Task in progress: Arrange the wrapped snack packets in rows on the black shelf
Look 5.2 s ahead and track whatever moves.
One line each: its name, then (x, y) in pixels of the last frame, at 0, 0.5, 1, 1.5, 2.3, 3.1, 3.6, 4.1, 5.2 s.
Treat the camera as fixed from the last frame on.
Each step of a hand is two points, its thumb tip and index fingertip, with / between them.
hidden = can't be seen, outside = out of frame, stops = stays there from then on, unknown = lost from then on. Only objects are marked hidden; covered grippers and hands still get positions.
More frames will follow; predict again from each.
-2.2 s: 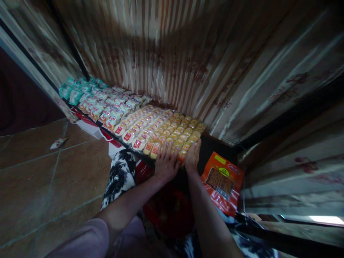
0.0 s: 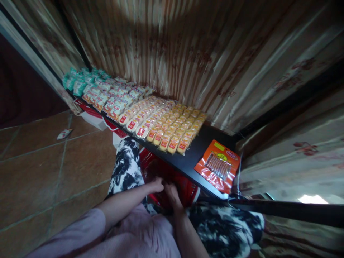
yellow snack packet with red label: hidden (161, 177) (161, 172) (167, 173) (175, 172) (185, 169) (193, 162) (188, 157) (182, 148)
left hand: (164, 188)/(165, 188) (161, 175)/(164, 173) (159, 167)/(163, 164) (166, 161)/(166, 162) (174, 160)/(171, 164) (183, 157)/(182, 157) (189, 163)/(190, 165) (184, 161)/(185, 158) (178, 152)/(176, 139)

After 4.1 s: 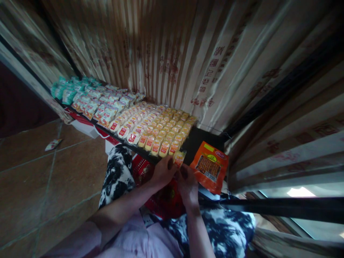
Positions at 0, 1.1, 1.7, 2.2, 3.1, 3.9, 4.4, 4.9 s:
yellow snack packet with red label: (178, 160) (173, 151) (173, 146) (170, 149) hidden hidden hidden hidden
left hand: (175, 165)/(176, 162) (169, 156)/(167, 143) (169, 154)/(169, 142) (161, 148)/(159, 136) (157, 145)/(152, 134) (158, 146)/(155, 135) (166, 151)/(163, 137) (168, 150)/(166, 137)
right hand: (177, 168)/(178, 165) (174, 158)/(174, 159) (177, 143)/(183, 136) (174, 142)/(182, 135) (173, 142)/(179, 136) (172, 142)/(181, 136) (179, 141)/(185, 135) (180, 141)/(185, 135)

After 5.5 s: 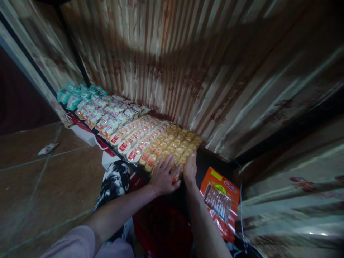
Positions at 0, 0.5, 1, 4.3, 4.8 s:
right hand: (194, 155)/(194, 150) (202, 152)/(203, 150) (199, 149)/(198, 148) unknown

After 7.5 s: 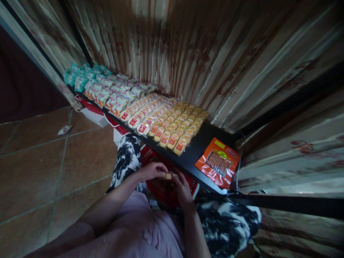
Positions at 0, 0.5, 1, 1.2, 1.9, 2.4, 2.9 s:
yellow snack packet with red label: (168, 176) (172, 177) (179, 172) (182, 171) (190, 166) (190, 168) (191, 164)
left hand: (167, 176)/(167, 173) (166, 182)/(169, 170) (172, 180)/(174, 169) (176, 179)/(177, 168) (186, 174)/(190, 165) (185, 175)/(192, 168) (183, 176)/(196, 167)
right hand: (174, 174)/(172, 169) (176, 179)/(175, 168) (182, 176)/(188, 161) (186, 174)/(192, 160) (195, 170)/(202, 163) (193, 172)/(196, 165) (195, 170)/(193, 165)

